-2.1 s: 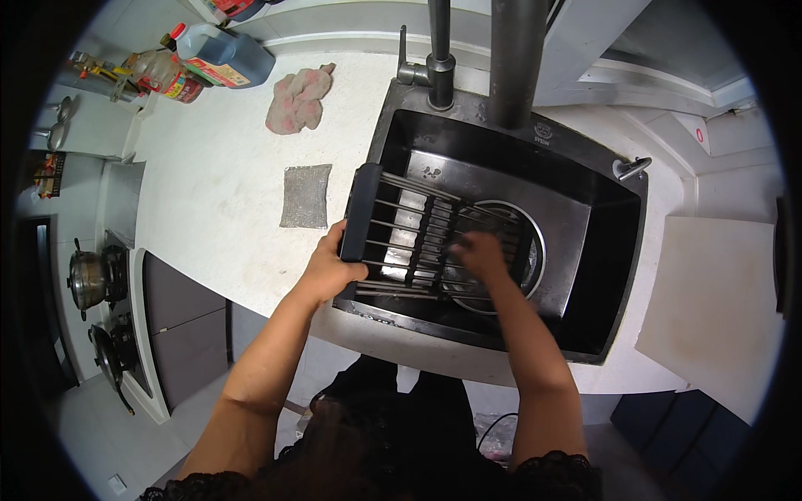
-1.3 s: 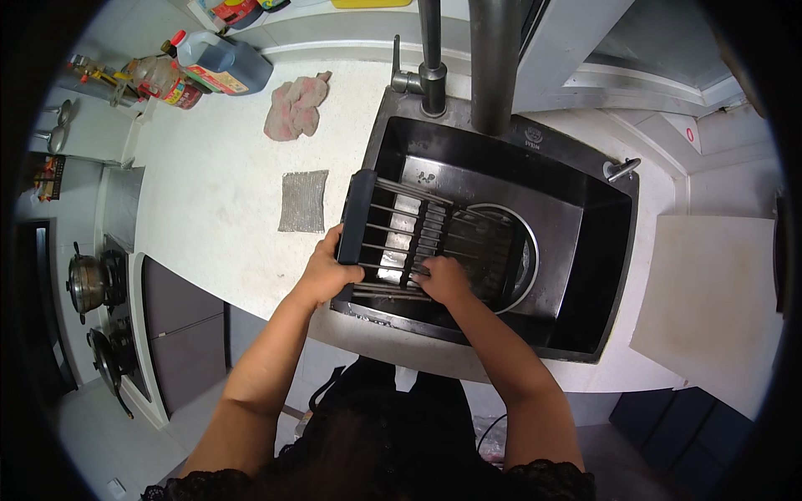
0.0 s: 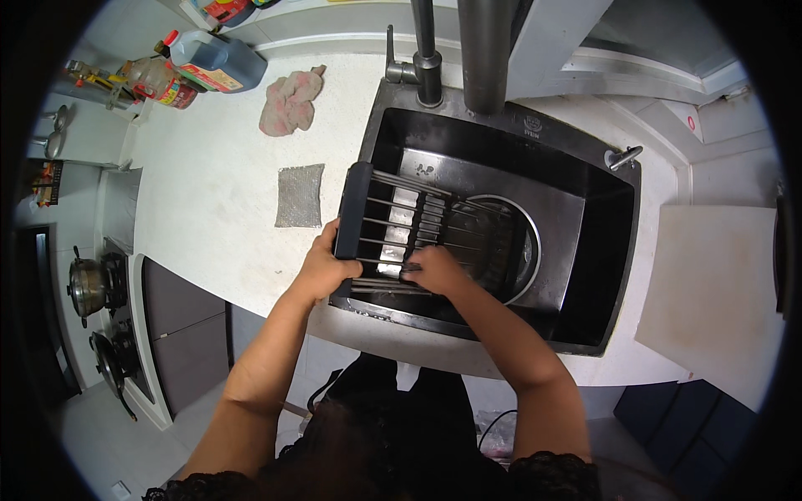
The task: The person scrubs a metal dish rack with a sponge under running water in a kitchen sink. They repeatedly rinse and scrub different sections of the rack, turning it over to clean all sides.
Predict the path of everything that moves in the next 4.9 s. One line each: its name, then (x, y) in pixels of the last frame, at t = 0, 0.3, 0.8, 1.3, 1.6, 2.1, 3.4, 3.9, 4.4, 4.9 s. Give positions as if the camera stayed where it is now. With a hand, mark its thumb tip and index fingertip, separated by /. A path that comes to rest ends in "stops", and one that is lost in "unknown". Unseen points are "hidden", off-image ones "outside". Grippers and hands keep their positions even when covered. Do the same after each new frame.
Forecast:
steel wool scrubber: (412, 267) (448, 268) (451, 233) (477, 241) (446, 224) (422, 224) (478, 230) (424, 230) (445, 240) (443, 248)
right hand: (412, 277)/(416, 266) (448, 275)/(452, 268) (447, 237)/(450, 228) (466, 240)/(476, 236) (441, 227)/(445, 224) (421, 229)/(422, 223) (473, 236)/(474, 233) (424, 231)/(426, 225) (437, 241)/(435, 236) (436, 251)/(436, 245)

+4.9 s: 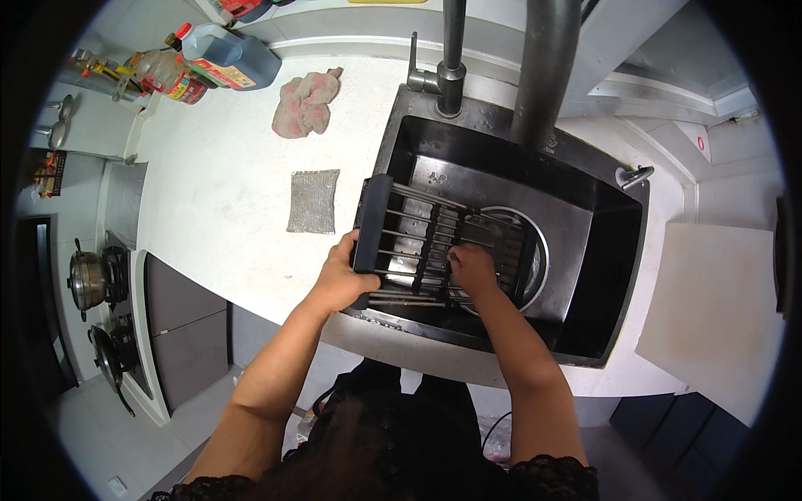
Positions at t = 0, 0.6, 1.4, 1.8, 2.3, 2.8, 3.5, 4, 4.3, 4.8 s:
steel wool scrubber: (454, 257) (451, 259) (447, 261) (432, 263) (480, 226) (456, 235) (462, 231) (491, 242) (471, 227) (485, 226)
right hand: (446, 260)/(446, 254) (493, 257)/(492, 253) (430, 266)/(437, 260) (422, 268)/(432, 263) (474, 226)/(477, 223) (459, 223)/(460, 226) (461, 227)/(462, 225) (490, 240)/(495, 237) (466, 218)/(468, 222) (485, 244)/(488, 239)

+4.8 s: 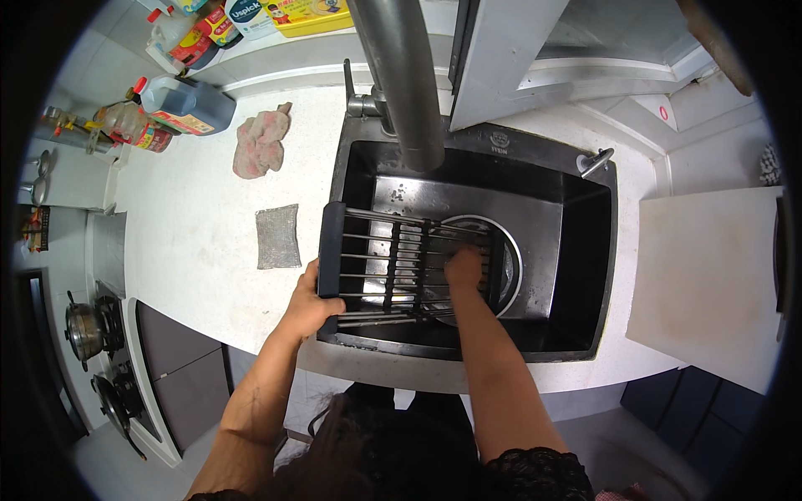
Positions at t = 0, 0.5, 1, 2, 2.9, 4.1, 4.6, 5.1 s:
black and steel dish rack: (406, 269) (410, 279) (436, 299) stops
steel wool scrubber: (450, 237) (464, 234) (432, 246) (440, 257) (443, 255) (446, 259) (446, 261) (456, 239)
left hand: (338, 304)/(330, 259) (362, 302)/(343, 273) (370, 307)/(363, 293) (350, 285)/(362, 300) stops
right hand: (455, 254)/(457, 249) (446, 232)/(453, 229) (434, 255)/(440, 240) (441, 263)/(439, 254) (440, 261)/(446, 250) (450, 266)/(444, 253) (453, 265)/(445, 252) (449, 251)/(449, 243)

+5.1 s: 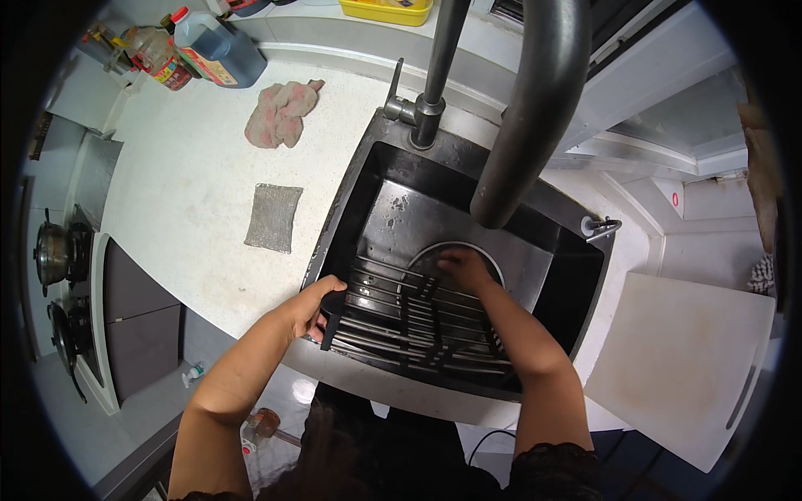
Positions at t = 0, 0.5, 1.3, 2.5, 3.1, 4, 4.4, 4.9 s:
black and steel dish rack: (421, 323) (423, 324) (423, 326) (420, 325) (418, 323) (418, 323) (410, 300) (396, 296)
steel wool scrubber: (447, 262) (421, 277) (430, 285) (428, 283) (467, 272) (472, 280) (473, 285) (475, 294)
left hand: (343, 284)/(350, 303) (345, 283)/(352, 302) (347, 285)/(353, 304) (346, 287)/(354, 308) (343, 288)/(350, 307) (344, 296)/(351, 307) (340, 329)/(345, 287) (307, 335)/(322, 305)
right hand: (438, 272)/(440, 264) (427, 284)/(429, 272) (433, 292)/(430, 282) (429, 292)/(431, 282) (459, 280)/(458, 273) (468, 287)/(468, 278) (471, 261)/(471, 254) (470, 297)/(471, 281)

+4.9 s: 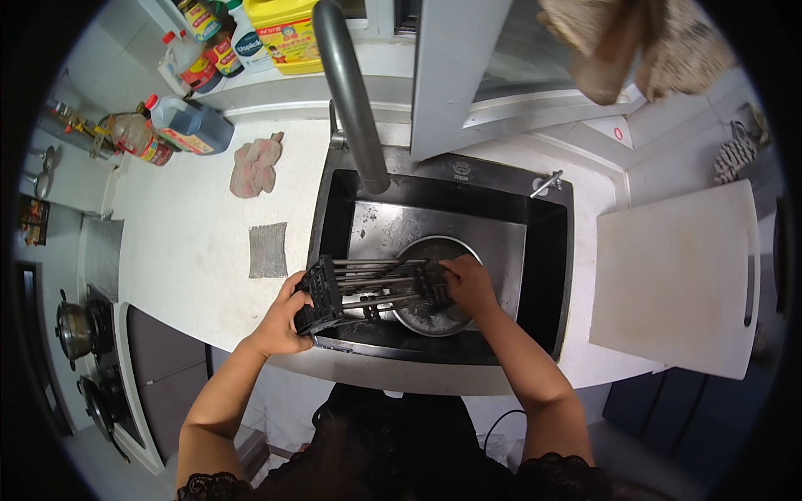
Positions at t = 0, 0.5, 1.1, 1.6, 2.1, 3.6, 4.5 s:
black and steel dish rack: (375, 289) (377, 298) (377, 301) (371, 302) (368, 303) (362, 311) (369, 307)
steel wool scrubber: (445, 273) (432, 294) (446, 284) (443, 282) (447, 285) (450, 288) (453, 290)
left hand: (310, 339)/(315, 309) (317, 335)/(316, 310) (336, 340)/(334, 316) (332, 337)/(330, 314) (332, 340)/(328, 315) (329, 343)/(325, 319) (325, 342)/(320, 318)
right hand: (441, 277)/(437, 263) (438, 293)/(441, 284) (441, 291)/(454, 291) (442, 292)/(449, 294) (444, 292)/(453, 295) (445, 284)/(458, 292) (445, 289)/(451, 286)

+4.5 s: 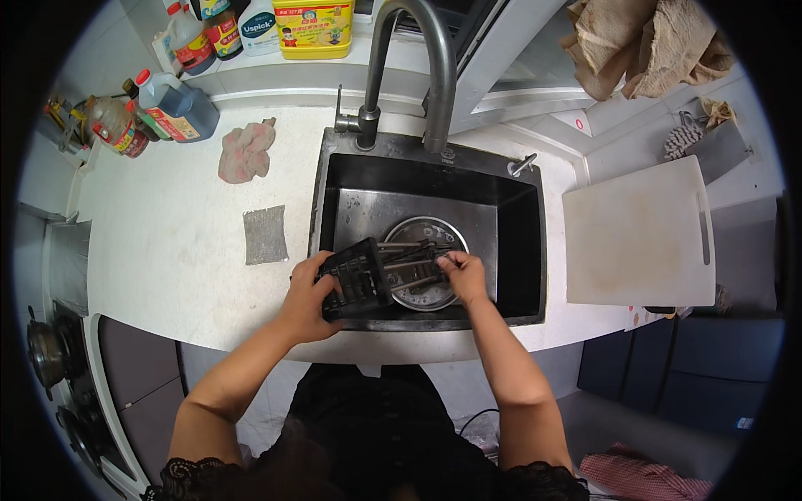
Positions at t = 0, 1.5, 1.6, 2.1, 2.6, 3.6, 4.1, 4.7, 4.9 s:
black and steel dish rack: (382, 274) (375, 269) (375, 269) (371, 274) (374, 278) (376, 277) (385, 276) (380, 252) (389, 258)
steel wool scrubber: (445, 261) (426, 270) (424, 271) (441, 252) (415, 246) (434, 249) (436, 232) (417, 235) (410, 236)
left hand: (339, 315)/(336, 289) (325, 312)/(324, 286) (325, 312)/(324, 285) (322, 318)/(322, 292) (328, 321)/(328, 295) (339, 320)/(339, 298) (356, 316)/(357, 293) (352, 283)/(336, 256) (371, 293)/(355, 267)
right hand: (438, 260)/(442, 258) (430, 271)/(431, 260) (426, 274)/(427, 262) (437, 249)/(437, 241) (412, 245)/(410, 235) (433, 232)/(426, 231) (436, 231)/(438, 228) (387, 225)/(389, 216) (388, 222)/(395, 218)

